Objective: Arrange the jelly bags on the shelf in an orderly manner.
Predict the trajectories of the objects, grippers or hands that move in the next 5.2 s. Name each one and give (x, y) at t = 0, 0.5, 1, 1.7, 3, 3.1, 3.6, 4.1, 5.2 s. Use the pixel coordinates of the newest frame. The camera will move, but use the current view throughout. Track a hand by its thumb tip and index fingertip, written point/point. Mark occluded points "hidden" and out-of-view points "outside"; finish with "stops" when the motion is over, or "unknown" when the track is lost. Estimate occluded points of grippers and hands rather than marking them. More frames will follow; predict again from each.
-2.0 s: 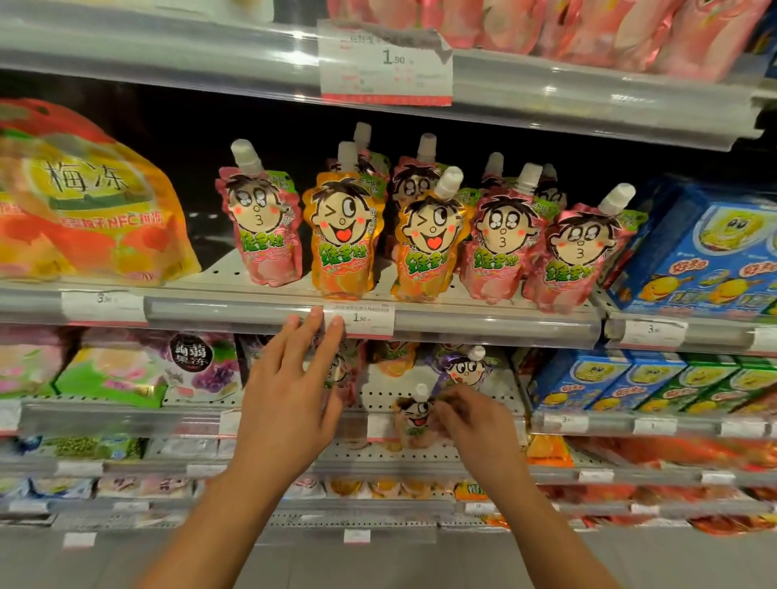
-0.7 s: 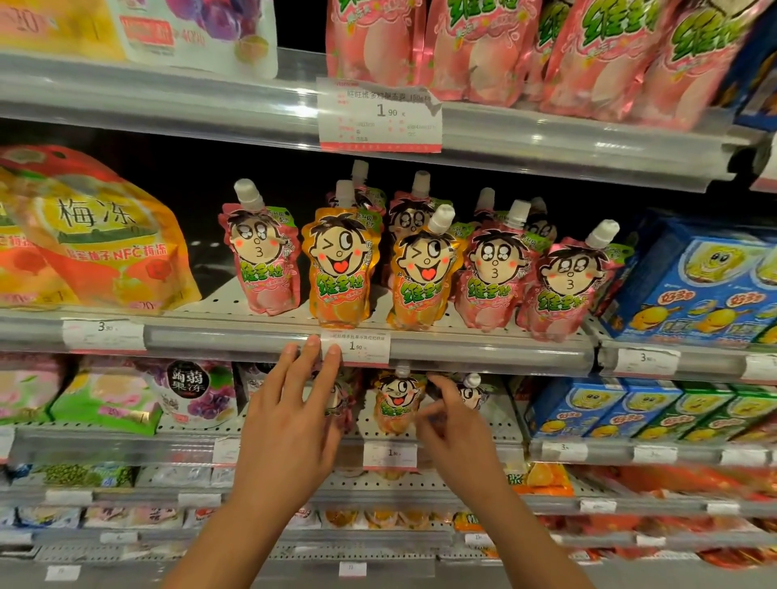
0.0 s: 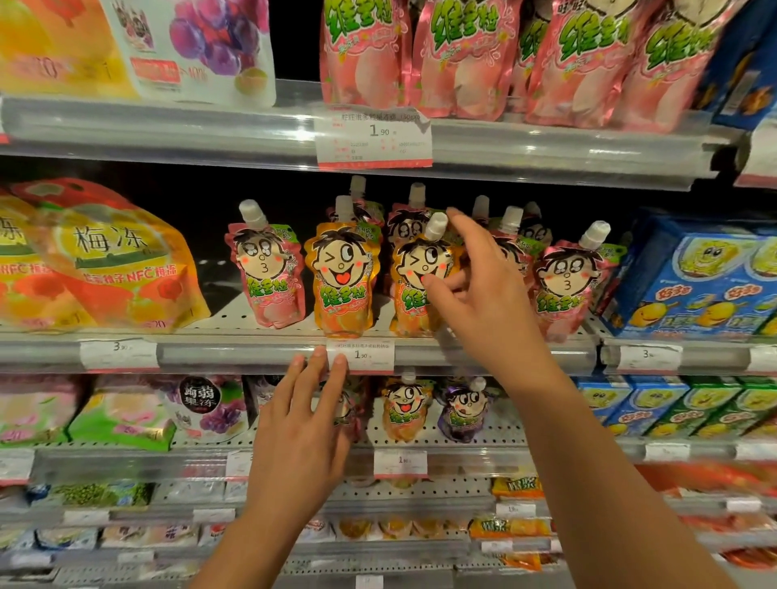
orange jelly pouch: (421, 282) (426, 297) (532, 318) (606, 364) (522, 416) (522, 414) (517, 410) hidden (523, 409)
pink jelly pouch: (353, 407) (353, 407) (353, 407) (353, 407) (353, 407) (353, 407) (353, 407) (353, 407) (345, 425)
left hand: (340, 436)/(334, 362) (340, 437)/(333, 362) (336, 428)/(332, 362) (337, 423)/(331, 363) (343, 426)/(332, 363) (345, 424)/(332, 364) (344, 425)/(332, 362) (339, 431)/(333, 363) (333, 418)/(329, 412)
right hand: (431, 272)/(450, 208) (448, 272)/(449, 262) (601, 327)/(603, 318) (677, 351)/(674, 340) (537, 401)/(542, 408) (542, 398)/(542, 408) (533, 395)/(540, 390) (487, 398)/(487, 362) (446, 421)/(444, 360)

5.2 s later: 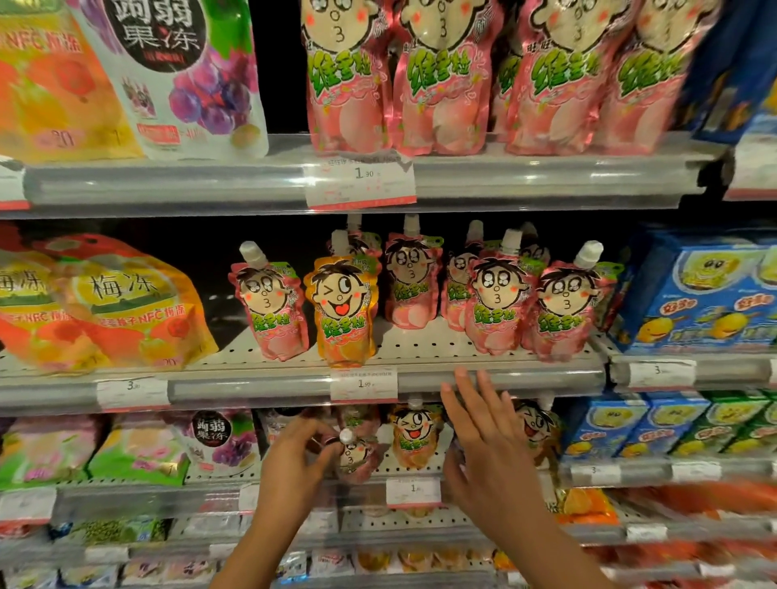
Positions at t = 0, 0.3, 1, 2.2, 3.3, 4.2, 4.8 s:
pink jelly pouch: (354, 454) (357, 491) (418, 452) (417, 305) stops
pink jelly pouch: hidden (356, 419) (356, 419) (356, 419) (356, 419) (312, 451) (290, 447)
left hand: (341, 447)/(336, 442) (351, 475)/(343, 480) (355, 434)/(353, 404) (319, 469)/(293, 391) (340, 426)/(330, 414) (302, 433)/(300, 440) (288, 434)/(281, 432)
right hand: (453, 448)/(448, 384) (453, 446)/(447, 385) (449, 413)/(443, 412) (455, 284)/(455, 259) (441, 452)/(440, 391) (435, 458)/(435, 398) (432, 469)/(433, 402)

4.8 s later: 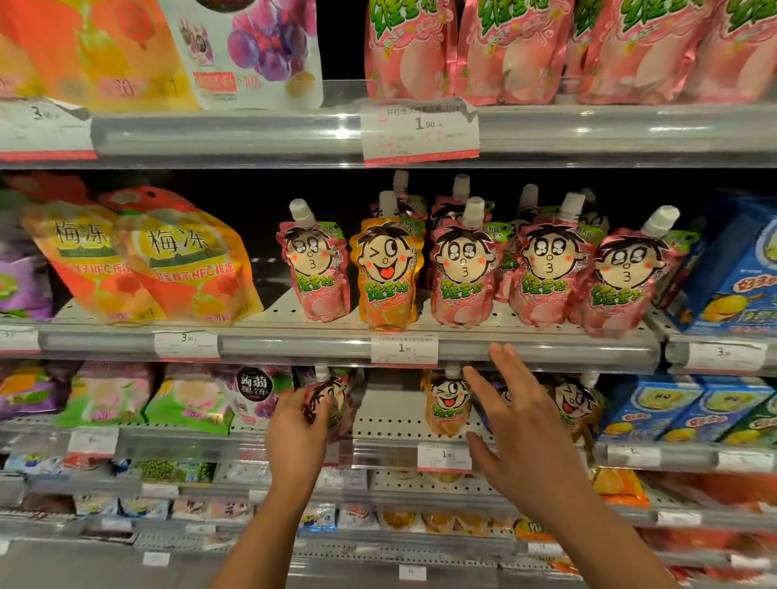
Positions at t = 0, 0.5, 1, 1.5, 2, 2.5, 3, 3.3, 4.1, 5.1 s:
orange jelly pouch: (575, 406) (575, 406) (575, 406) (568, 410) (491, 496) (372, 409) (374, 382) (378, 381) (384, 381) (384, 381)
left hand: (326, 394)/(319, 392) (329, 396)/(309, 379) (302, 419)/(292, 398) (296, 396)/(271, 346) (286, 400)/(269, 345) (286, 404)/(271, 348) (290, 411)/(274, 348) (291, 413)/(273, 348) (291, 411)/(272, 350) (289, 407)/(273, 349)
right hand: (469, 435)/(473, 371) (470, 431)/(467, 365) (595, 430)/(607, 405) (598, 408)/(598, 411) (518, 470)/(517, 477) (405, 396)/(398, 400) (408, 373)/(404, 373) (411, 362)/(409, 356) (372, 424)/(368, 408) (397, 240)/(408, 221)

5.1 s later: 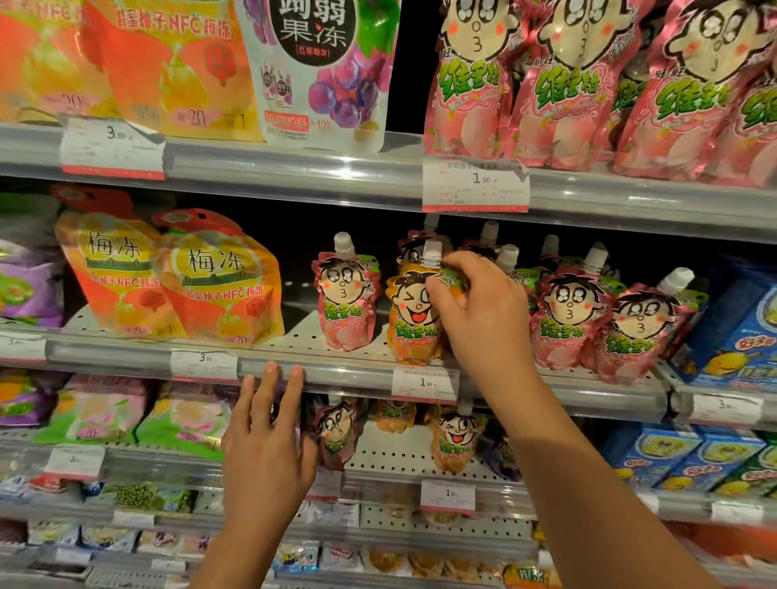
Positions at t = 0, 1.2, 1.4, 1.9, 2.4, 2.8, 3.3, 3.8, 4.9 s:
orange jelly pouch: (416, 313) (457, 494) (461, 504) (428, 489) (399, 481) (390, 437) (393, 441) (399, 435) (399, 435)
left hand: (305, 435)/(292, 375) (472, 526)/(463, 483) (475, 528)/(464, 494) (366, 461)/(359, 418) (325, 436)/(313, 375) (322, 442)/(314, 375) (324, 442)/(315, 377) (326, 440)/(315, 377) (334, 435)/(318, 376)
right hand: (434, 278)/(443, 261) (473, 459)/(506, 473) (476, 451)/(477, 433) (444, 454)/(451, 453) (404, 449)/(411, 455) (395, 417)/(404, 415) (402, 413)/(410, 410) (414, 450)/(419, 407) (487, 445)/(498, 393)

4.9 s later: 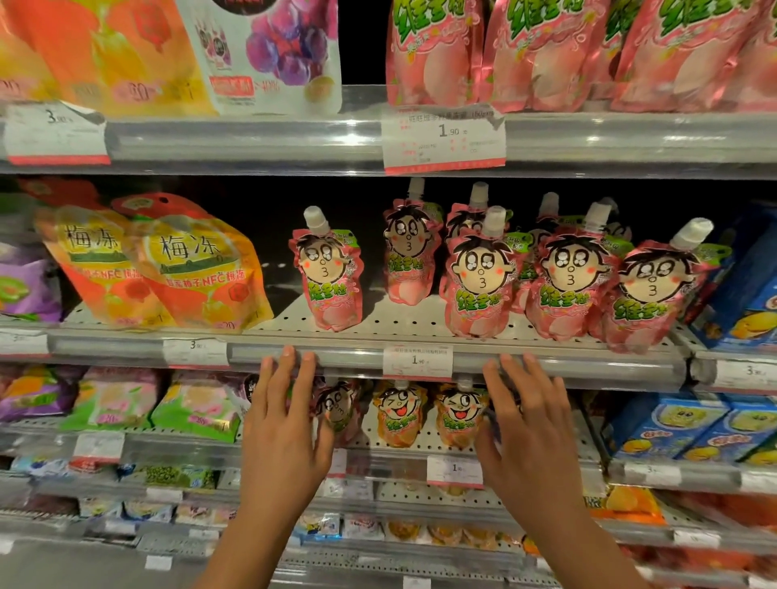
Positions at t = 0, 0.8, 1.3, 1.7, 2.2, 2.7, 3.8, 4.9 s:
pink jelly pouch: (339, 410) (338, 411) (344, 427) (391, 289) (404, 284) stops
left hand: (327, 416)/(308, 357) (334, 413)/(322, 396) (331, 409)/(331, 416) (363, 263)/(365, 269) (381, 259)/(377, 254) (360, 367)/(363, 351) (403, 412)/(392, 405) (592, 257)/(609, 184)
right hand: (486, 421)/(495, 368) (486, 428)/(490, 366) (489, 428)/(494, 366) (492, 434)/(493, 365) (483, 435)/(492, 368) (516, 428)/(519, 379) (532, 431)/(534, 415) (645, 305)/(675, 287)

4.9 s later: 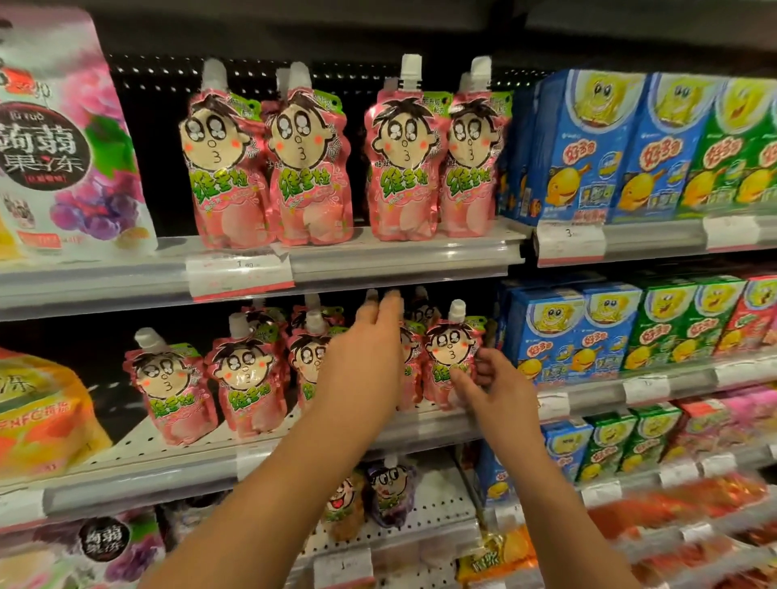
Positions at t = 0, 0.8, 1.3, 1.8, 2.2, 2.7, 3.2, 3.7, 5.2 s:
pink jelly pouch: (174, 392) (174, 392) (174, 392) (160, 392) (167, 395) (117, 350) stops
pink jelly pouch: (308, 168) (308, 168) (308, 168) (308, 168) (308, 168) (308, 168) (309, 172) (313, 168) (329, 172)
left hand: (392, 341)/(391, 286) (373, 318)/(378, 285) (196, 408)/(199, 393) (176, 407)/(123, 370) (187, 396)/(168, 380) (164, 388)/(155, 361) (300, 201)/(267, 215) (333, 188)/(283, 199) (238, 165)/(219, 185)
right hand: (451, 369)/(473, 350) (445, 371)/(461, 356) (412, 388)/(407, 375) (313, 344)/(312, 313) (329, 334)/(320, 324) (357, 325)/(345, 304) (406, 188)/(441, 218) (385, 185)/(433, 214) (459, 181)/(515, 149)

